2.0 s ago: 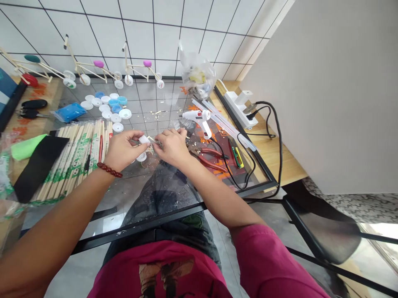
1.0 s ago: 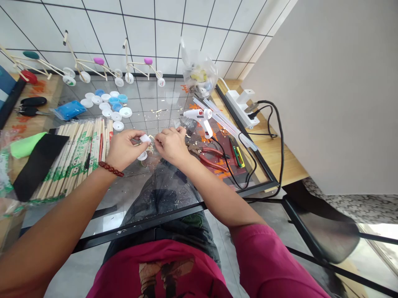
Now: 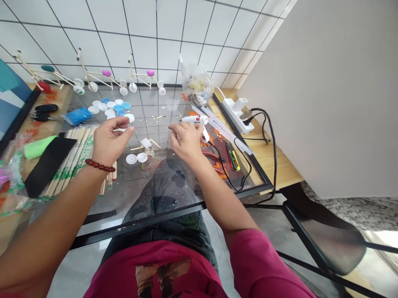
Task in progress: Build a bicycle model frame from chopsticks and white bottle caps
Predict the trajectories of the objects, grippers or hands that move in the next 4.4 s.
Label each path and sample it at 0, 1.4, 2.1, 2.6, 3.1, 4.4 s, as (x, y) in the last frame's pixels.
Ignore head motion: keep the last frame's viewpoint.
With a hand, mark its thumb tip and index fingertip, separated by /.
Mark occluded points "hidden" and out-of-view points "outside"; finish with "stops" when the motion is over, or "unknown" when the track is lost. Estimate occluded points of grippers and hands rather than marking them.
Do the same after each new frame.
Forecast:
red-handled pliers: (210, 160) (210, 160) (189, 170) (188, 167) (188, 152) (184, 158)
left hand: (134, 128)/(131, 122) (116, 149)/(114, 147) (86, 134)/(89, 136) (88, 134)/(91, 135) (54, 125)/(53, 119) (100, 149)/(93, 143)
right hand: (174, 131)/(167, 130) (143, 169)/(147, 168) (194, 173)/(185, 170) (192, 170)/(182, 164) (191, 156)/(185, 153) (207, 141)/(207, 139)

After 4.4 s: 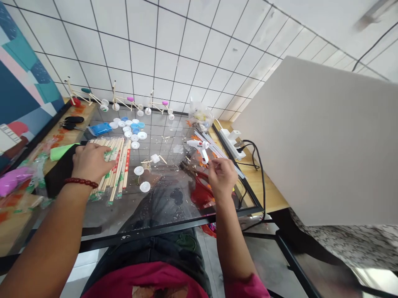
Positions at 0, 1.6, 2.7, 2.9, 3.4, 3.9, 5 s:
left hand: (115, 159)/(109, 152) (119, 152)/(116, 150) (130, 153)/(131, 152) (135, 155)/(135, 155) (139, 157)/(140, 158) (133, 159)/(141, 158) (132, 161)/(141, 159)
right hand: (209, 162)/(208, 161) (206, 144)/(202, 141) (204, 154)/(200, 152) (171, 180)/(166, 178) (174, 171)/(170, 170) (176, 167)/(173, 168) (171, 173)/(167, 175)

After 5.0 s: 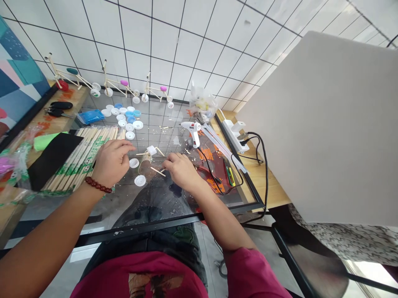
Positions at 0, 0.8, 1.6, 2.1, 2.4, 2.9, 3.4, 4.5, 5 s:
short cut chopstick piece: (157, 171) (157, 171) (157, 171) (157, 171) (156, 175) (152, 157) (152, 160) (163, 173) (166, 171)
short cut chopstick piece: (163, 170) (159, 163) stops
left hand: (125, 153)/(136, 152) (135, 147)/(135, 147) (131, 149)/(131, 148) (132, 148)/(133, 150) (133, 143)/(136, 146) (156, 153)/(155, 156) (158, 156)/(152, 154) (115, 146)/(112, 150) (116, 153)/(112, 158)
right hand: (168, 167)/(164, 168) (166, 164)/(162, 165) (171, 163)/(167, 164) (168, 165)/(167, 166) (165, 175)/(165, 179) (159, 164)/(156, 165) (154, 170)/(162, 177) (165, 178)/(171, 185) (167, 175)/(172, 180)

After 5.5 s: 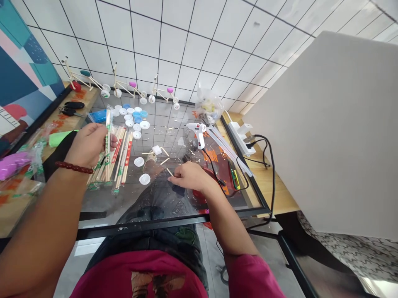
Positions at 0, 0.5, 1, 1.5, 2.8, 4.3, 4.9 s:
short cut chopstick piece: (170, 173) (173, 172) (176, 171) (175, 170) hidden (176, 151) (177, 151)
chopstick pack in green-printed wrapper: (108, 145) hidden hidden hidden hidden hidden (79, 153)
left hand: (110, 132)/(107, 134) (117, 144)/(111, 137) (119, 151)/(116, 153) (120, 150)/(114, 152) (125, 142)/(123, 143) (122, 145)/(122, 147) (116, 146)/(113, 148)
right hand: (170, 178)/(178, 183) (170, 163)/(178, 171) (187, 147)/(190, 157) (179, 171)/(177, 174) (156, 172)/(158, 175) (172, 153)/(171, 152) (175, 157)/(174, 145)

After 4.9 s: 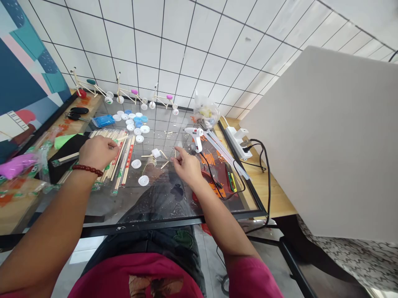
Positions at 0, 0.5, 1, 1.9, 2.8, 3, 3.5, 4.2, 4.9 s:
red-handled pliers: (205, 176) (205, 176) (205, 176) (205, 176) (205, 176) (205, 176) (205, 176) (198, 175) (223, 152)
short cut chopstick piece: (175, 154) (176, 155) (176, 159) (175, 167) (175, 149) stops
long bare wooden chopstick: hidden hidden hidden (145, 157) (155, 171) (159, 180) (157, 180) (158, 186) (161, 194)
left hand: (118, 148)/(115, 150) (121, 154)/(114, 158) unknown
right hand: (173, 159)/(173, 148) (172, 158)/(172, 150) (175, 162)/(174, 157) (179, 162)/(176, 166) (177, 147)/(174, 148) (170, 153)/(170, 161) (164, 162)/(168, 168) (200, 183)/(202, 182) (222, 170)/(219, 161)

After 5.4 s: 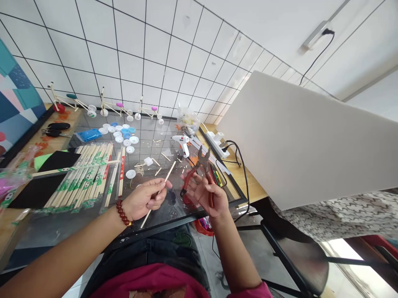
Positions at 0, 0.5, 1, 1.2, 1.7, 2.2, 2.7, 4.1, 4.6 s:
red-handled pliers: (202, 166) (174, 185) (174, 185) (173, 184) (172, 186) (171, 186) (175, 186) (174, 187) (175, 190)
long bare wooden chopstick: (159, 195) (152, 190) (152, 192) (153, 192) (153, 192) (152, 194) (155, 194) (156, 194) (158, 195)
left hand: (169, 183)/(169, 188) (162, 178)/(163, 181) (167, 182)/(165, 187) (168, 180)/(165, 189) (168, 180)/(165, 188) (168, 182)/(166, 190) (169, 183)/(166, 190) (170, 184)/(168, 192) (172, 186)/(168, 194)
right hand: (203, 184)/(200, 185) (183, 203)/(185, 200) (184, 202)/(186, 203) (179, 197)/(181, 192) (183, 206)/(168, 177) (184, 209)/(167, 176) (190, 205)/(179, 191) (186, 206)/(175, 187) (185, 207)/(178, 193)

